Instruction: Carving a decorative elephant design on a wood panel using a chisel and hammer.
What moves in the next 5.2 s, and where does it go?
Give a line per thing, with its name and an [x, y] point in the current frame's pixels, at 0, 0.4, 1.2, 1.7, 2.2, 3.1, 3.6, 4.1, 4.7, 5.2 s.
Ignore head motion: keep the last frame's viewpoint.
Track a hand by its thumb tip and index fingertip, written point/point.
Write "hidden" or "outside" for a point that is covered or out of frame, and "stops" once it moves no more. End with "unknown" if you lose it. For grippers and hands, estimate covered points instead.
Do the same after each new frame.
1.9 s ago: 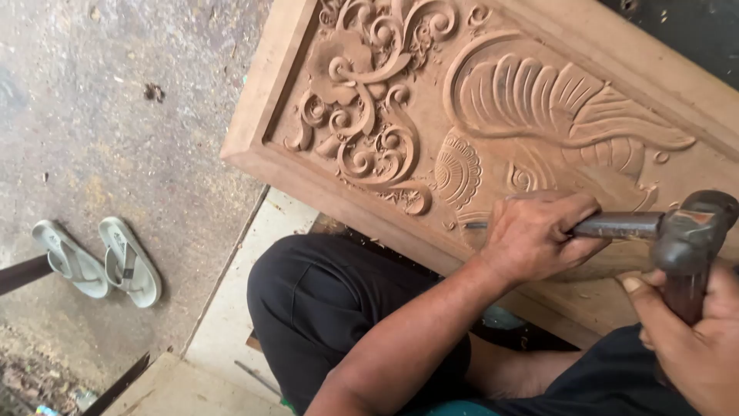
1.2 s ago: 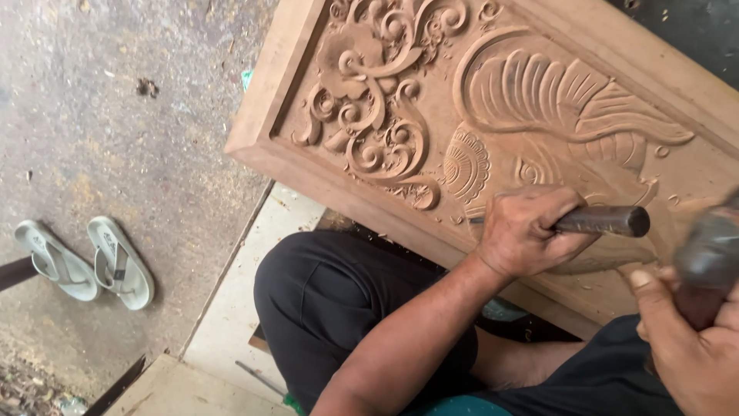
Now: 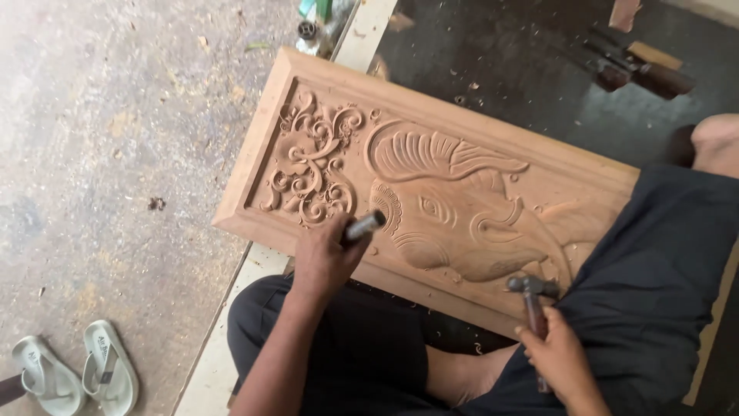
dark-handled carving chisel: [351, 235] [362, 267] [344, 224] [275, 213] [290, 200] [289, 195] [288, 195] [294, 193] [304, 193] [301, 188]
ball-peen hammer with wooden handle: [536, 320] [515, 320] [530, 315] [511, 315] [511, 315] [518, 313] [514, 306] stops
left hand: [367, 233]/[353, 229] [369, 266]/[392, 243] [359, 226]/[360, 220] [261, 195]/[263, 192] [284, 182]/[282, 182] [295, 191]/[294, 175] [291, 185]/[304, 178] [297, 190]/[310, 177] [305, 192]/[319, 171] [303, 187]/[313, 171]
right hand: [518, 324]/[529, 310] [500, 337]/[523, 302] [522, 345]/[533, 313] outside/[619, 377] [600, 413]/[605, 388] [507, 318]/[527, 304] [498, 300]/[521, 303] stops

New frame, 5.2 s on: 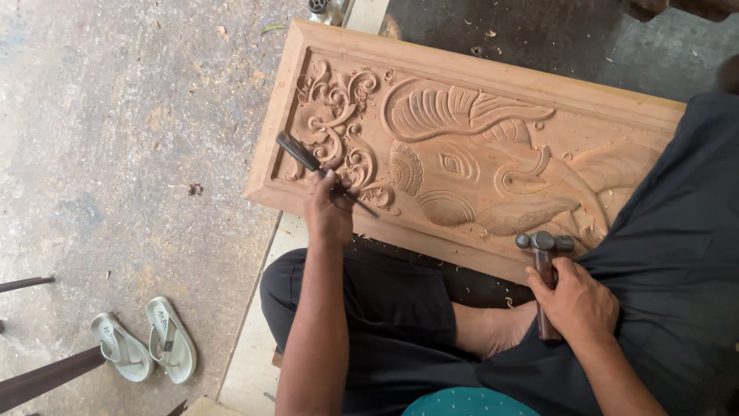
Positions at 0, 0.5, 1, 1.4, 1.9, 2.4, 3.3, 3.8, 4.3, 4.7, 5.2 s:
dark-handled carving chisel: [327, 176] [317, 172] [309, 167] [298, 165] [303, 162] [306, 165] [311, 164] [315, 163] [326, 165] stops
ball-peen hammer with wooden handle: [545, 277] [545, 279] [554, 270] [554, 270] [554, 270] [554, 270] [554, 270] [556, 261] [734, 315] [726, 306] [721, 298]
left hand: [328, 174]/[336, 159] [326, 169]/[324, 155] [321, 164]/[320, 149] [308, 162]/[308, 149] [313, 160]/[314, 148] [318, 161]/[318, 148] [327, 161]/[322, 147] [343, 164]/[315, 145] [349, 167]/[343, 158] [346, 167]/[340, 164] [364, 171]/[339, 155]
right hand: [529, 273]/[555, 273] [529, 276]/[555, 274] [493, 254]/[510, 227] [373, 227]/[382, 186] [391, 262]/[395, 237] [467, 257]/[480, 235] [481, 282]/[483, 269] [547, 272]/[564, 255] [696, 308]/[722, 314] [690, 295]/[709, 302] [684, 289]/[709, 294]

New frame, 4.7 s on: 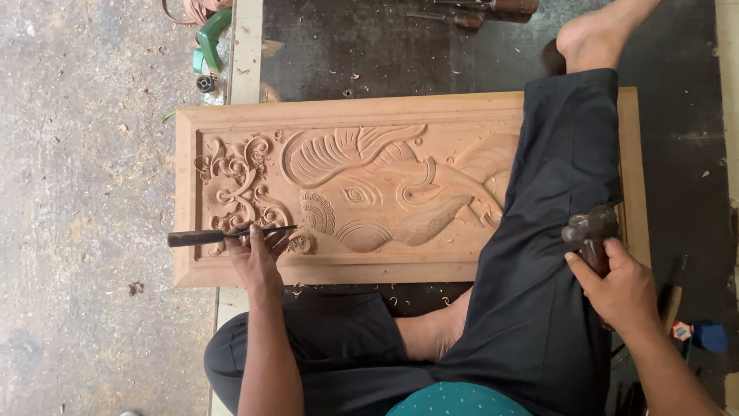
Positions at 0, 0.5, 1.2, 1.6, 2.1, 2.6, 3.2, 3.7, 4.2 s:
ball-peen hammer with wooden handle: [597, 259] [590, 253] [587, 254] [585, 253] [581, 253] [578, 254] stops
left hand: [254, 228]/[249, 225] [271, 227]/[245, 218] [267, 226]/[258, 225] [261, 224]/[252, 224] [258, 223]/[249, 225] [273, 224]/[259, 219] [277, 227]/[269, 224] stops
right hand: [569, 258]/[587, 259] [562, 254]/[584, 253] [561, 255]/[584, 255] [560, 255]/[584, 254] [555, 255]/[579, 253] [555, 257]/[578, 256] [550, 258]/[573, 255] stops

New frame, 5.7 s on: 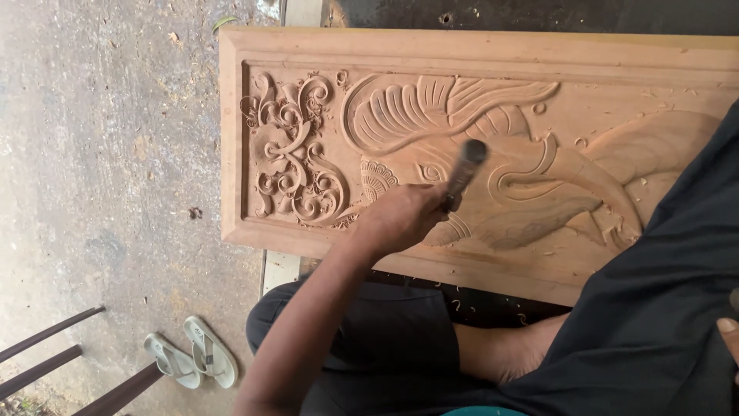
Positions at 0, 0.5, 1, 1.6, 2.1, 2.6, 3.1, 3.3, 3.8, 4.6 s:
dark-handled carving chisel: [450, 196] [505, 208] [503, 238] [509, 260] [526, 269] [526, 273] [527, 270] [528, 267] [527, 263] [530, 258]
ball-peen hammer with wooden handle: hidden hidden [708, 344] [596, 321] [643, 349] [620, 347] [625, 345] [642, 345] [643, 335] [649, 328]
left hand: [448, 209]/[449, 198] [482, 208]/[495, 206] [482, 223]/[484, 232] [507, 280]/[561, 241] [583, 311]/[572, 293] [578, 314]/[570, 291] [583, 306]/[570, 284] [586, 305]/[574, 282] [584, 293]/[574, 269] [585, 287]/[575, 265]

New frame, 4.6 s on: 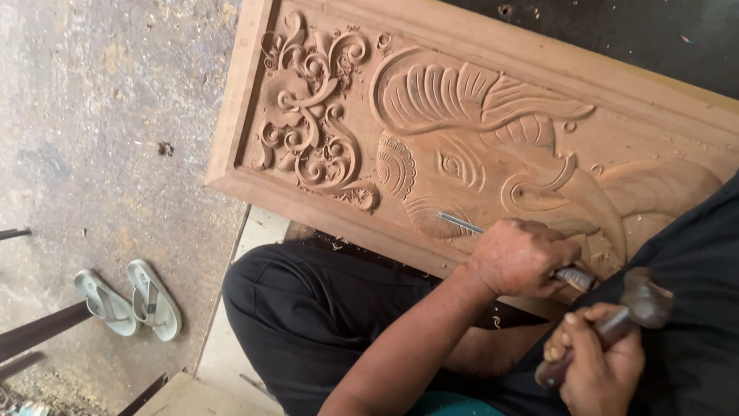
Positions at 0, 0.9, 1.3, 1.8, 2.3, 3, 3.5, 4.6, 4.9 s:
dark-handled carving chisel: [520, 250] [520, 247] [521, 242] [519, 241] [520, 236] [520, 231] [521, 228] [516, 216] [513, 211]
ball-peen hammer with wooden handle: [612, 328] [598, 316] [615, 313] [620, 310] [620, 301] [610, 288] [610, 286] [601, 268] [602, 264]
left hand: [566, 284]/[562, 262] [572, 273]/[569, 251] [572, 271]/[570, 250] [573, 266]/[585, 236] [573, 252]/[566, 235] [572, 245]/[565, 231] [573, 237]/[563, 225] [574, 223]/[555, 211] [569, 212]/[552, 202]
right hand: [566, 320]/[583, 315] [559, 315]/[574, 309] [573, 310]/[590, 304] [574, 305]/[595, 300] [578, 299]/[594, 292] [570, 291]/[585, 285] [570, 287]/[585, 283] [563, 269]/[579, 268] [564, 265]/[577, 264]

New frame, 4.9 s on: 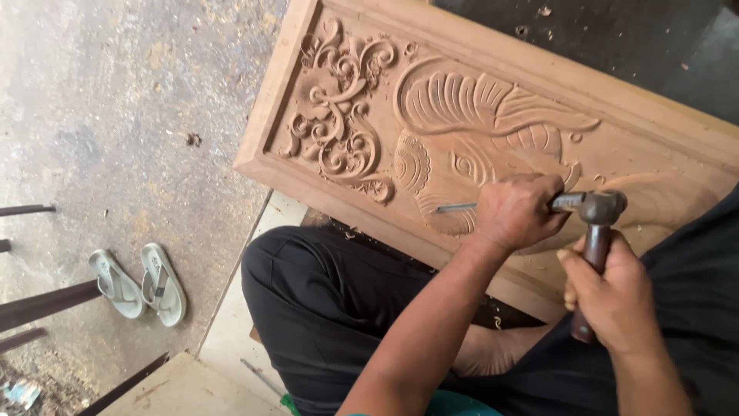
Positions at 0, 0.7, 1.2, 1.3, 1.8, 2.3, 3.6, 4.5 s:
dark-handled carving chisel: [516, 205] [515, 199] [510, 198] [514, 194] [513, 194] [511, 193] [509, 187] [475, 191]
ball-peen hammer with wooden handle: [596, 252] [617, 243] [603, 236] [619, 229] [615, 227] [607, 221] [593, 213] [550, 211]
left hand: [567, 206]/[552, 198] [568, 196]/[553, 188] [565, 193]/[547, 190] [567, 193]/[549, 188] [564, 184]/[548, 180] [563, 185]/[549, 178] [556, 172]/[538, 169] [521, 167]/[504, 172]
right hand: [562, 253]/[573, 252] [577, 245]/[592, 245] [566, 244]/[581, 237] [575, 231]/[593, 228] [574, 231]/[591, 227] [570, 230]/[585, 228] [562, 230]/[582, 233] [525, 231]/[553, 214]

